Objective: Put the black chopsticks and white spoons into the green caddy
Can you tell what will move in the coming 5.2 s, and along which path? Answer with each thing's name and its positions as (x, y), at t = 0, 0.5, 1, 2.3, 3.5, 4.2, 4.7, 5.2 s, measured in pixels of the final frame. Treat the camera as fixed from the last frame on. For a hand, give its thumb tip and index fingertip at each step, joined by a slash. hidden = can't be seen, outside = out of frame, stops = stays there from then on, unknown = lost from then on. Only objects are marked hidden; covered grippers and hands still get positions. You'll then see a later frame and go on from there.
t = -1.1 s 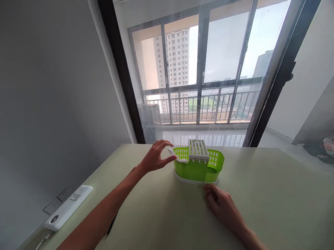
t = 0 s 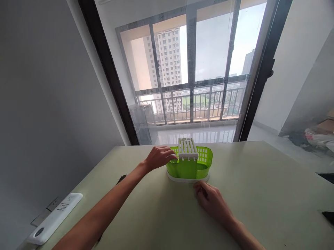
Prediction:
bunch of white spoons: (174, 159) (172, 157) (173, 155) (172, 149) (135, 165) (131, 201) (130, 204) (124, 205)
left hand: (176, 157)/(173, 158) (176, 150)/(173, 153) (177, 146)/(172, 149) (176, 133)/(171, 134) (147, 146)/(141, 151) (149, 180)/(143, 184) (147, 183)/(140, 186) (157, 148)/(158, 149)

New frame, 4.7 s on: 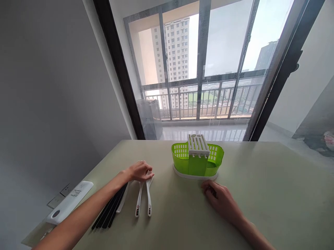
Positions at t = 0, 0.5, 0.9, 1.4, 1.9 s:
green utensil caddy: (197, 159) (197, 159) (197, 157) (161, 149) (143, 149)
left hand: (154, 175)/(147, 178) (166, 142)/(166, 143) (221, 163)/(209, 141) (162, 143)/(163, 135) (142, 142)/(142, 135)

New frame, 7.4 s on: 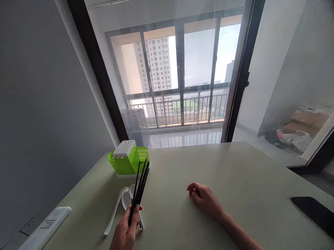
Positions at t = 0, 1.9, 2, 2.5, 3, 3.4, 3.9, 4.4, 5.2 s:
bunch of white spoons: (124, 204) (124, 204) (131, 201) (133, 199) (129, 197) (139, 189) (191, 183) (200, 192) (202, 200)
bundle of black chopsticks: (138, 193) (177, 210) stops
left hand: (139, 206)/(140, 211) (131, 213)/(114, 206) (137, 209)/(117, 201) (139, 203)/(120, 195) (127, 207)/(121, 206) (134, 202)/(132, 201) (181, 198)/(184, 191) (191, 207)/(195, 198) (212, 217)/(199, 198)
right hand: (192, 192)/(188, 193) (192, 192)/(184, 178) (192, 192)/(184, 177) (191, 191)/(184, 177) (190, 192)/(184, 177) (189, 192)/(184, 177) (201, 172)/(193, 165) (203, 175)/(199, 175) (202, 179)/(198, 180)

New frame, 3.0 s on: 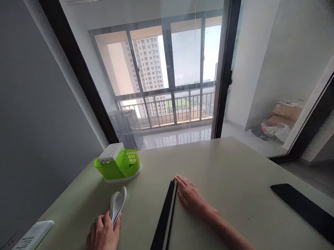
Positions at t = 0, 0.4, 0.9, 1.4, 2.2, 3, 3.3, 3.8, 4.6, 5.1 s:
green utensil caddy: (118, 164) (118, 164) (118, 164) (118, 164) (118, 164) (121, 162) (153, 159) (176, 158) stops
bunch of white spoons: (117, 205) (128, 195) (179, 183) (189, 192) (191, 200) (194, 207) stops
left hand: (116, 216)/(110, 215) (123, 209)/(122, 208) (170, 200)/(173, 192) (181, 208)/(185, 199) (201, 215)/(189, 198) (121, 151)/(118, 147) (155, 150)/(155, 147) (181, 153)/(181, 144) (141, 178)/(144, 176) (146, 186)/(146, 192)
right hand: (180, 192)/(174, 178) (179, 193)/(174, 178) (189, 172)/(182, 165) (192, 175)/(188, 175) (191, 178)/(187, 180) (237, 210)/(229, 205) (236, 210)/(230, 208) (236, 210)/(229, 210) (225, 204)/(221, 207) (205, 183)/(202, 187)

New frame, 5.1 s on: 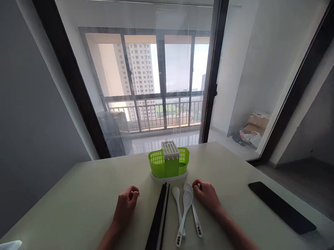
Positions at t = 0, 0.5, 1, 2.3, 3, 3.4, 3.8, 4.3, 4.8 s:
pair of black chopsticks: hidden hidden hidden (154, 215) (136, 197) (128, 199) (140, 187) (145, 195) (147, 193)
left hand: (138, 191)/(138, 197) (141, 200)/(143, 204) (141, 202)/(144, 206) (154, 211)/(147, 214) (139, 196)/(139, 196) (133, 194)/(135, 195) (141, 185)/(142, 185) (151, 194)/(151, 193) (153, 202)/(155, 200)
right hand: (196, 186)/(193, 189) (197, 187)/(193, 190) (196, 187)/(193, 190) (196, 188)/(193, 191) (197, 188)/(193, 191) (197, 188)/(193, 191) (194, 181)/(191, 184) (141, 180)/(141, 181) (145, 171)/(150, 180)

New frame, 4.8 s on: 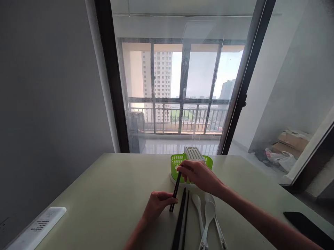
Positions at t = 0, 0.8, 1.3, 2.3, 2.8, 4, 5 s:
pair of black chopsticks: (176, 189) (180, 170) (182, 152) stops
pair of black chopsticks: hidden hidden hidden hidden (151, 197) (174, 196) (177, 191)
right hand: (178, 168)/(181, 177) (185, 144)/(189, 150) (181, 135)/(184, 138) (183, 210)/(181, 213) (192, 222)/(193, 228) (172, 186)/(173, 191) (176, 172)/(176, 178)

